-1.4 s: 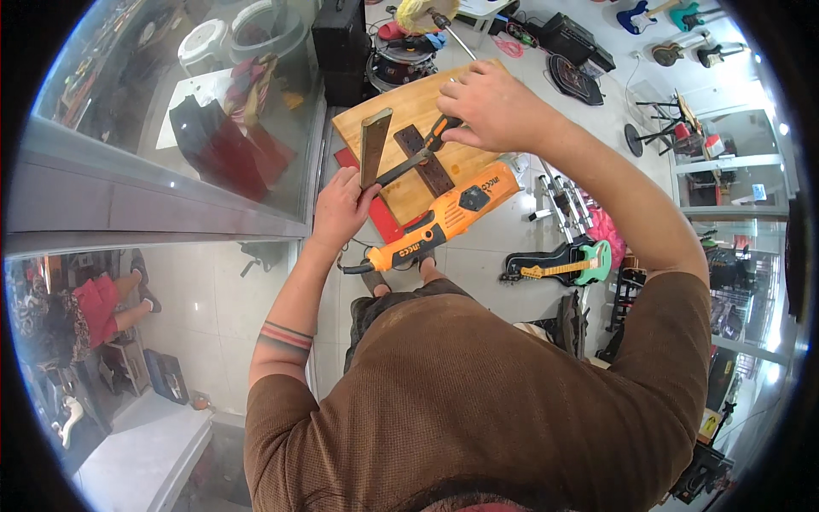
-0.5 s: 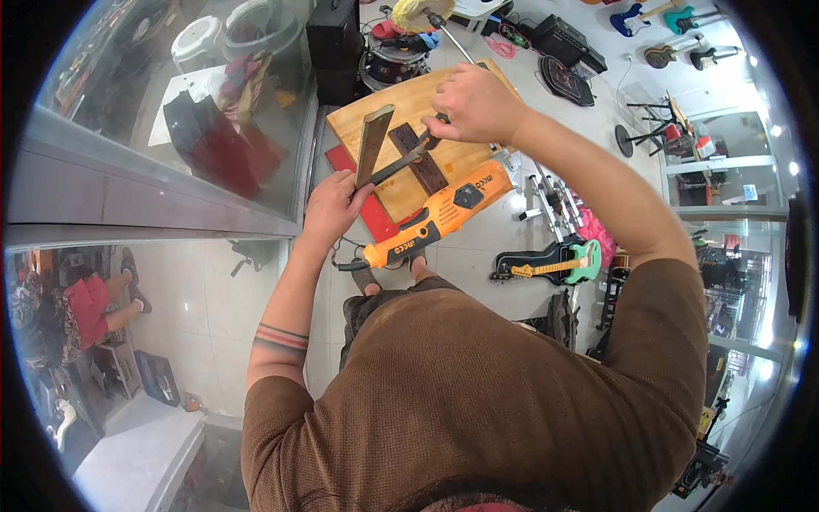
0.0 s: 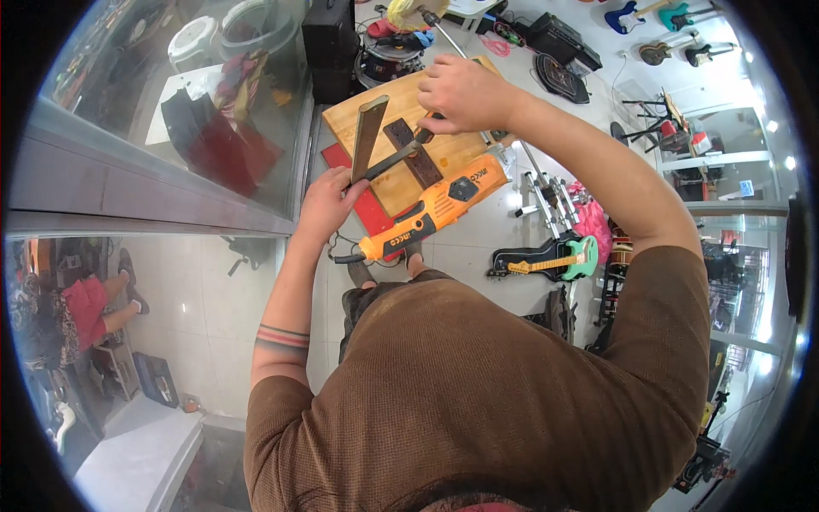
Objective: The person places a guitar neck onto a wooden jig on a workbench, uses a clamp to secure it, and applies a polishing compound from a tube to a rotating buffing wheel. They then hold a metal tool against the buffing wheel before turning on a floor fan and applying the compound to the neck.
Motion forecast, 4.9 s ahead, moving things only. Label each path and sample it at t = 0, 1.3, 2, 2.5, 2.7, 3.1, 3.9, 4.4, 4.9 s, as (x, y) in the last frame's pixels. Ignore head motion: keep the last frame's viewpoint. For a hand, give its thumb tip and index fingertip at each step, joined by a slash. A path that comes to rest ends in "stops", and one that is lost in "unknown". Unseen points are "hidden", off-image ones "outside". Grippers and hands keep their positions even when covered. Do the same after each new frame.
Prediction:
black power cord with plug: (333, 247) (362, 310) (370, 390) (388, 362) (371, 391) (351, 328) (375, 417) (298, 434) (329, 387)
left hand: (365, 184)/(362, 177) (360, 284)/(367, 281) (412, 399)/(418, 392) (373, 429)/(361, 426) (374, 446)/(351, 440) (380, 481)/(373, 467) (377, 507)/(374, 502) outside (335, 502)/(337, 502)
right hand: (420, 122)/(441, 105) (378, 316)/(370, 291) (356, 376)/(378, 398) (409, 345)/(419, 321) (382, 413)/(397, 388) (359, 467)/(348, 468) (377, 362)/(379, 363) (341, 362)/(337, 362) (323, 372)/(318, 362)

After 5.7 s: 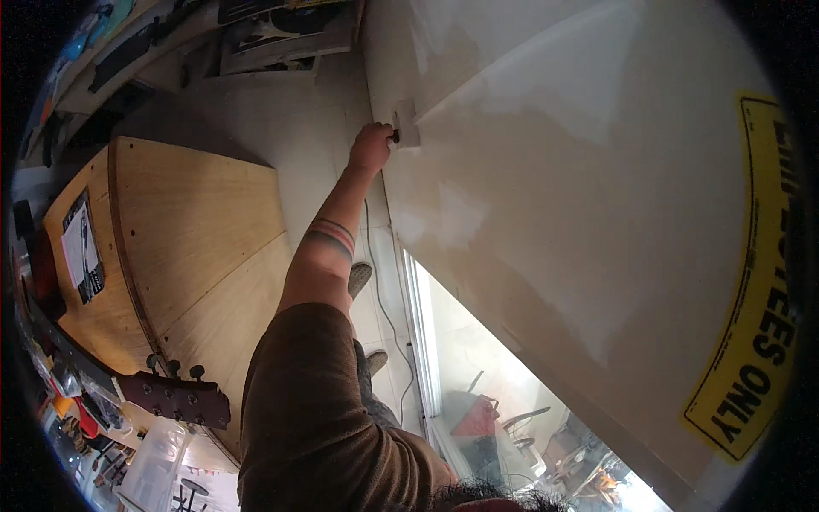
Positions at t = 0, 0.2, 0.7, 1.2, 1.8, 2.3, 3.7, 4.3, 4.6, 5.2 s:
black power cord with plug: (379, 294) (374, 328) (428, 495) stops
left hand: (387, 138)/(392, 135) (379, 137)/(382, 126) (396, 312)/(396, 309) outside outside stops
right hand: (428, 458)/(425, 455) (426, 456)/(423, 451) (381, 468)/(380, 461) (336, 489)/(337, 483) outside outside outside outside outside outside

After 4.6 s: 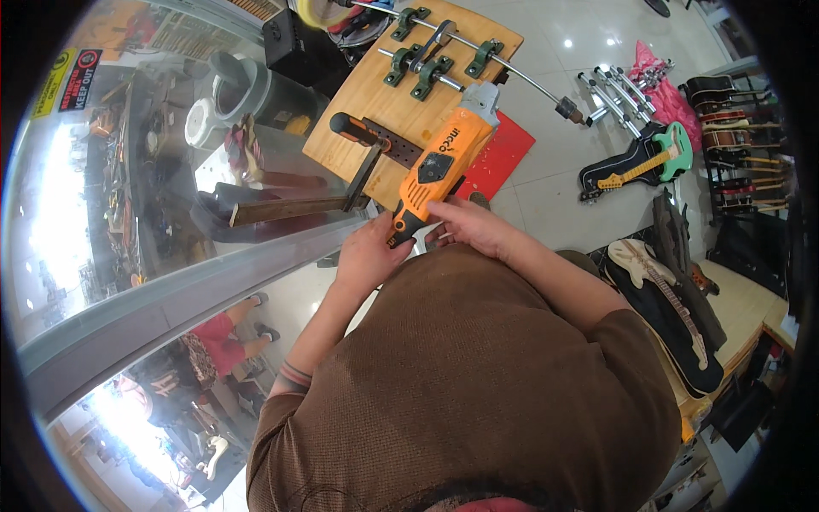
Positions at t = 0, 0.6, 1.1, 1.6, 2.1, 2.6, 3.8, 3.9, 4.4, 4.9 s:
left hand: (410, 243)/(389, 225) (417, 241)/(393, 232) (417, 240)/(397, 228) (420, 240)/(399, 214) (412, 240)/(393, 202) (407, 237)/(390, 202) (423, 210)/(396, 157) (418, 213)/(395, 158) stops
right hand: (430, 202)/(421, 208) (408, 223)/(402, 231) (408, 218)/(401, 224) (411, 216)/(402, 224) (514, 228)/(510, 230) (503, 220)/(499, 222) (554, 257)/(551, 258) (563, 248)/(561, 248) (565, 245)/(563, 245) (571, 245)/(570, 248)

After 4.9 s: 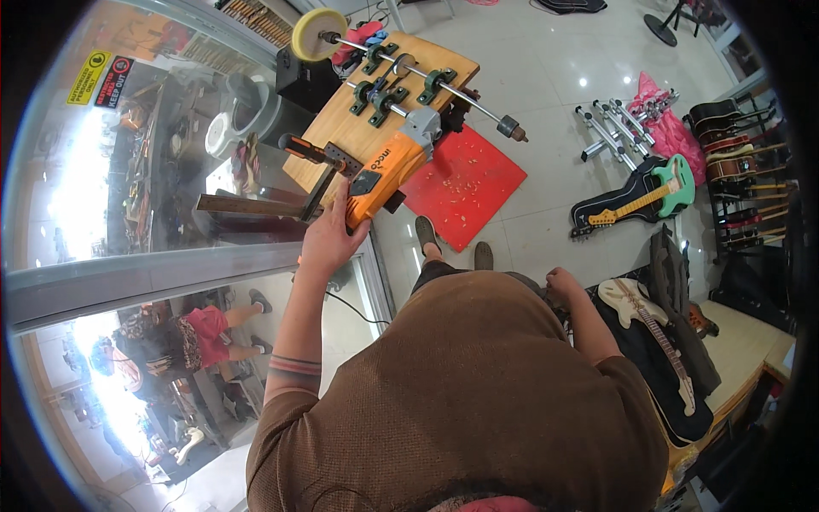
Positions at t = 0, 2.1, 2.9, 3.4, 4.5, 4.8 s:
right hand: (547, 278)/(547, 282) (542, 278)/(542, 278) (541, 273)/(540, 274) (541, 271)/(541, 272) stops

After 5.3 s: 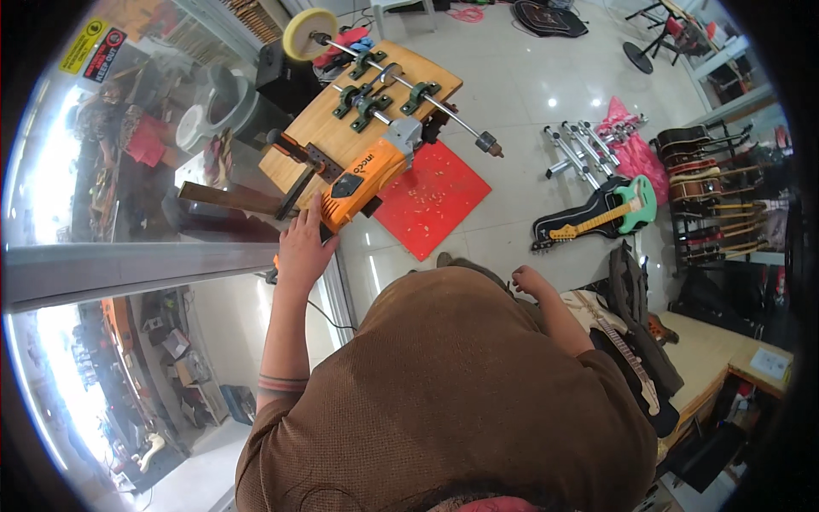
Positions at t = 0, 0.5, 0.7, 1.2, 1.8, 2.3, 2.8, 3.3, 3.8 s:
metal shaft with chuck and yellow buffing wheel: (406, 84) (406, 84) (406, 84) (406, 84) (406, 84) (406, 84) (406, 84) (418, 96) (413, 107)
left hand: (334, 238)/(314, 190) (333, 238)/(307, 206) (334, 238)/(306, 208) (328, 235)/(310, 201) (297, 223)/(291, 197) (279, 211)/(274, 184) (285, 215)/(273, 186) (364, 251)/(346, 233) (431, 178)/(422, 174)
right hand: (513, 275)/(512, 275) (544, 239)/(541, 243) (553, 216)/(552, 222) (534, 215)/(534, 216) (526, 219)/(527, 220) (539, 228)/(539, 229) (494, 176)/(490, 181) (435, 151)/(430, 164) (458, 159)/(458, 167)

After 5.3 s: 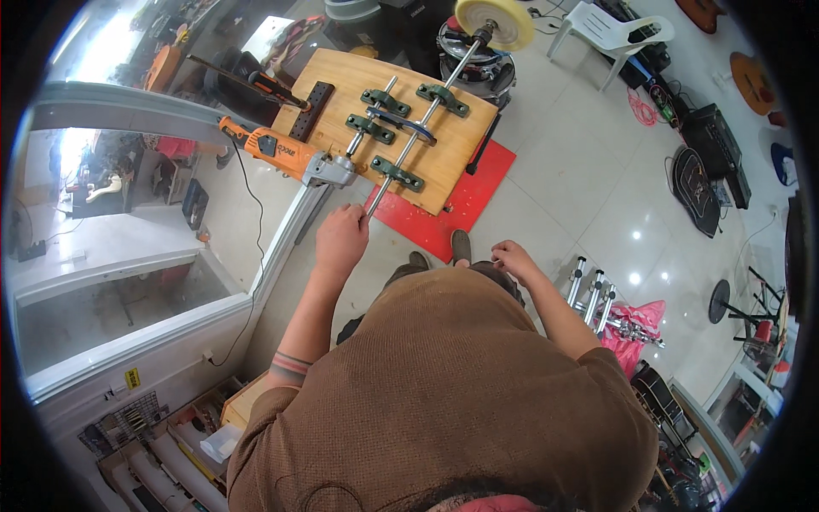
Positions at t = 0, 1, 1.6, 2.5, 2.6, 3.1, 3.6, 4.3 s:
left hand: (367, 217)/(361, 218) (413, 225)/(415, 232) (415, 207)/(423, 203) (416, 209)/(426, 208) (415, 209)/(425, 208) (410, 212)/(420, 209) (432, 220)/(438, 234) (630, 108)/(626, 104)
right hand: (494, 251)/(492, 250) (484, 109)/(482, 114) (481, 110)/(480, 118) (476, 110)/(472, 119) (475, 110)/(471, 119) (500, 122)/(499, 131) (613, 179)/(605, 174) (659, 115)/(647, 109)

